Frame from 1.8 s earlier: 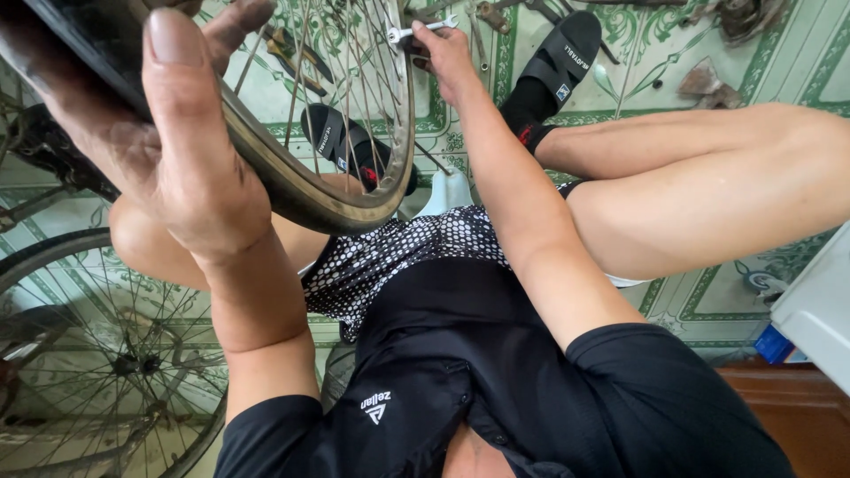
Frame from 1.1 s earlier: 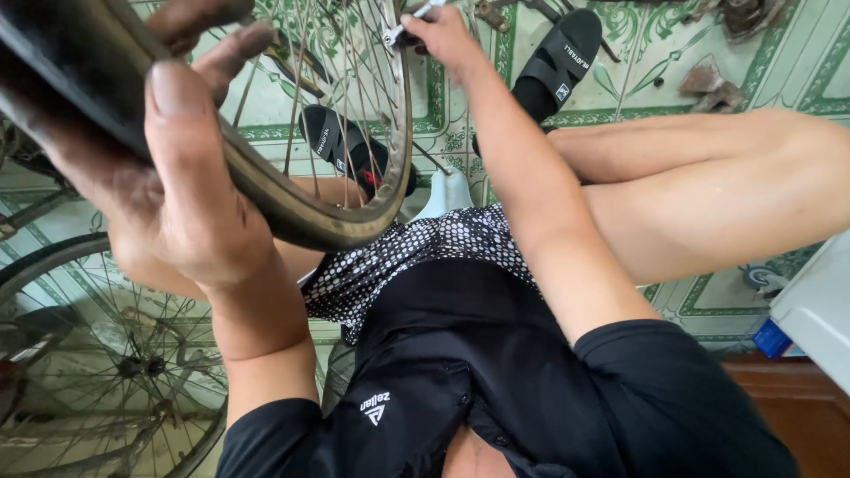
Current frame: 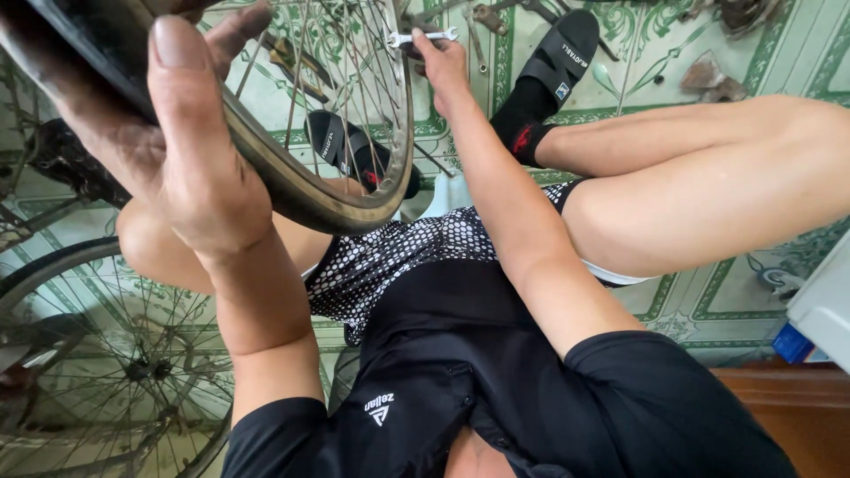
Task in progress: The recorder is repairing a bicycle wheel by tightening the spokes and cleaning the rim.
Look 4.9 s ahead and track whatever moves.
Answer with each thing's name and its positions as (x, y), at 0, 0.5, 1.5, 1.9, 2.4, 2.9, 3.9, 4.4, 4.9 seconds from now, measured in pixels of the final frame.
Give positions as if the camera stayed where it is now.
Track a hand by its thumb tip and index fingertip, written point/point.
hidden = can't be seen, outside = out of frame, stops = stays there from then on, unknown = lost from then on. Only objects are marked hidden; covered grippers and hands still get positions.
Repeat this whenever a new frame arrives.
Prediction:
bicycle wheel with tan-walled tire: (272, 90) (267, 90) (254, 102) (274, 95) (270, 95) (267, 94) (270, 75) (272, 80) (269, 82)
small silver spoke wrench: (422, 37) (420, 32) (397, 23) (429, 33) (423, 30) (420, 26) (404, 9) (421, 29) (422, 29)
left hand: (167, 57)/(21, 23) (162, 53)/(24, 18) (167, 84)/outside (181, 57)/(23, 15) (188, 54)/(27, 3) (179, 80)/(49, 44) (165, 54)/(18, 17) (172, 40)/(30, 4) (172, 40)/(33, 3)
right hand: (415, 32)/(411, 39) (413, 28)/(410, 34) (399, 12)/(405, 17) (422, 27)/(418, 35) (416, 27)/(415, 35) (413, 23)/(411, 30) (411, 2)/(412, 3) (416, 25)/(412, 32) (414, 25)/(412, 33)

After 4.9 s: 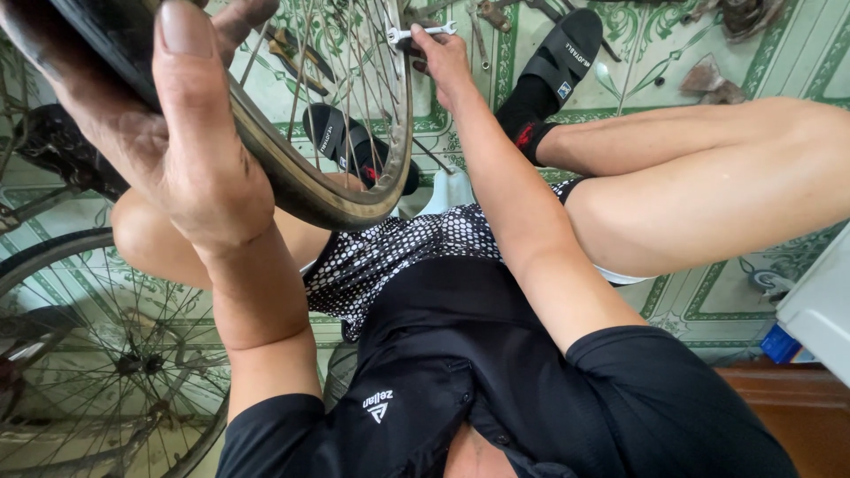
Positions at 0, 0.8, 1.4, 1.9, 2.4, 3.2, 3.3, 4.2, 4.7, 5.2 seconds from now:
bicycle wheel with tan-walled tire: (272, 84) (262, 97) (268, 81) (280, 88) (269, 101) (273, 80) (272, 74) (276, 84) (266, 86) (263, 81)
small silver spoke wrench: (421, 32) (403, 26) (394, 17) (422, 36) (419, 29) (399, 27) (397, 22) (424, 27) (405, 21) (392, 23)
left hand: (177, 40)/(34, 0) (178, 82)/(17, 31) (170, 60)/(22, 33) (196, 42)/outside (181, 67)/outside (207, 78)/(25, 25) (200, 75)/(21, 23) (194, 36)/outside (179, 66)/(18, 7) (182, 71)/(2, 22)
right hand: (414, 28)/(411, 36) (402, 12)/(405, 18) (403, 8)/(402, 14) (415, 32)/(411, 39) (412, 25)/(410, 33) (393, 22)/(401, 28) (394, 17)/(403, 25) (417, 23)/(415, 31) (403, 7)/(401, 11) (394, 7)/(396, 15)

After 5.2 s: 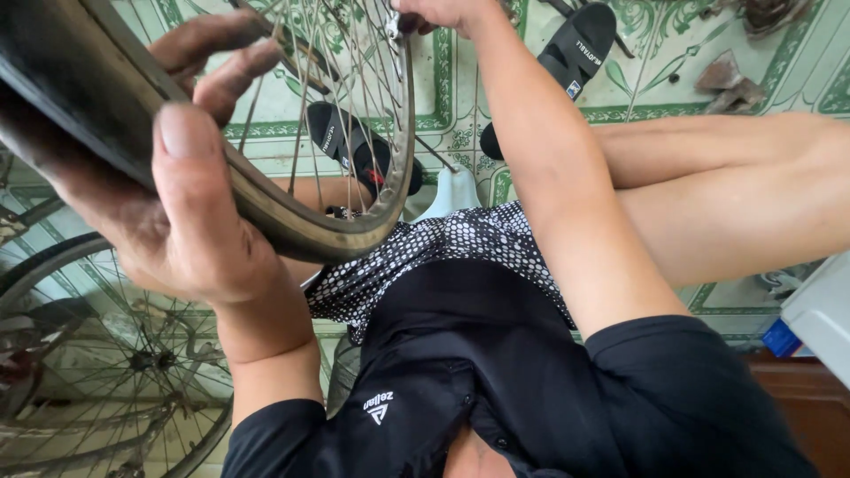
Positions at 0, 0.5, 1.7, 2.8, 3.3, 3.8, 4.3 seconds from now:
bicycle wheel with tan-walled tire: (263, 117) (280, 120) (263, 130) (282, 111) (280, 114) (269, 112) (271, 107)
small silver spoke wrench: (396, 21) (435, 35) (397, 22) (428, 36) (428, 29) (401, 16) hidden
left hand: (175, 119)/outside (179, 90)/(15, 44) (180, 149)/outside (190, 70)/(14, 3) (186, 82)/(13, 24) (194, 122)/(9, 67) (174, 95)/(20, 42)
right hand: (398, 5)/(400, 13) (427, 29)/(424, 35) (397, 4)/(401, 13) (423, 30)/(416, 36) (421, 24)/(417, 33) outside/(407, 4) unknown

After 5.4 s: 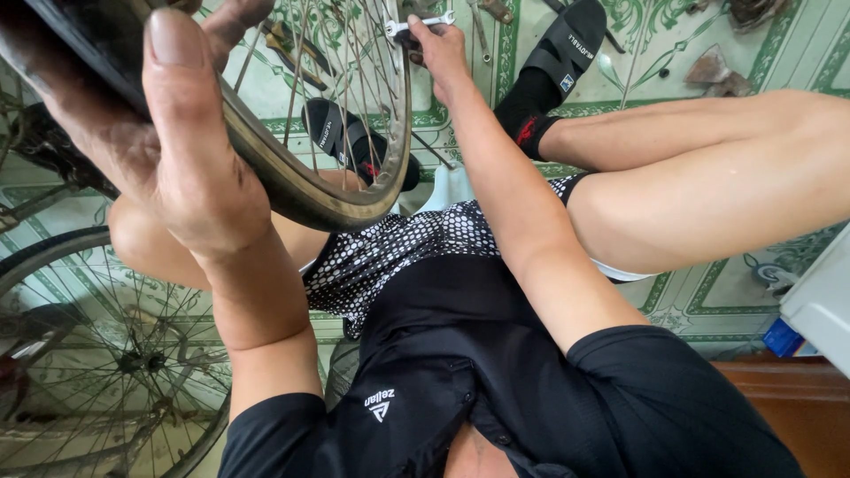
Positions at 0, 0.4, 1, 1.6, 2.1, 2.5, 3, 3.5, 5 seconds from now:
bicycle wheel with tan-walled tire: (270, 86) (257, 101) (261, 96) (268, 92) (267, 94) (258, 97) (260, 90) (257, 74) (245, 89)
small silver spoke wrench: (418, 24) (395, 24) (397, 13) (417, 31) (419, 30) (398, 25) (392, 27) (422, 19) hidden
left hand: (167, 58)/(27, 21) (162, 96)/outside (166, 95)/outside (154, 59)/(14, 22) (160, 68)/(12, 40) (156, 92)/(6, 54) (177, 97)/(16, 59) (139, 38)/outside (141, 83)/outside
right hand: (411, 20)/(408, 26) (397, 5)/(402, 16) (404, 2)/(406, 10) (410, 25)/(407, 32) (411, 25)/(407, 31) (398, 11)/(400, 15) (399, 10)/(402, 16) (413, 15)/(410, 21) unknown

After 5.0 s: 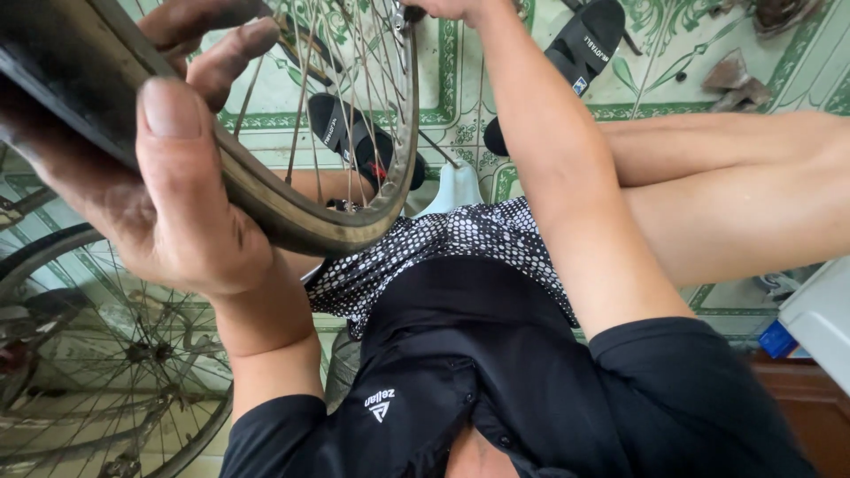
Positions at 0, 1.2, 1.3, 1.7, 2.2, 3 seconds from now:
bicycle wheel with tan-walled tire: (263, 106) (277, 91) (274, 96) (265, 101) (287, 91) (273, 99)
small silver spoke wrench: hidden (428, 12) (415, 12) (402, 9) (432, 12) (407, 20)
left hand: (162, 103)/outside (173, 57)/(20, 20) (169, 71)/(12, 20) (161, 91)/(3, 54) (185, 50)/(40, 11) (168, 71)/(29, 27)

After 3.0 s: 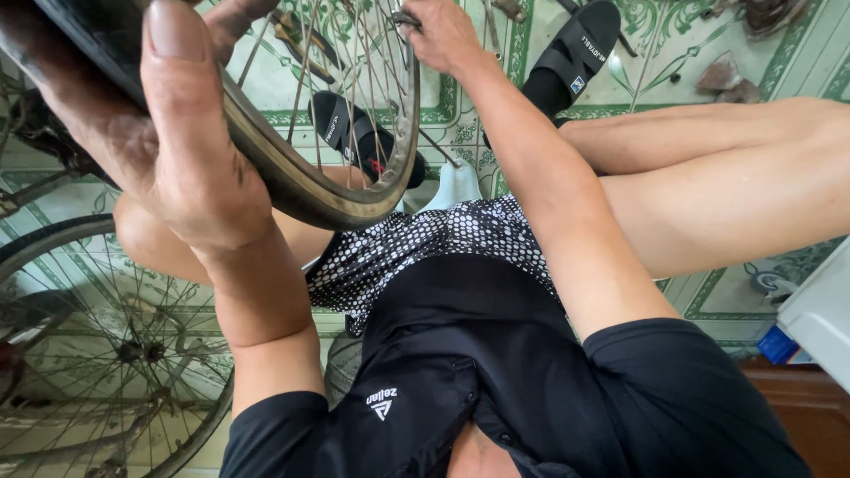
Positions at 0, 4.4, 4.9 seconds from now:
bicycle wheel with tan-walled tire: (272, 82) (19, 15) (54, 102)
left hand: (168, 48)/(28, 3) outside unknown
right hand: (402, 30)/(407, 21) outside outside

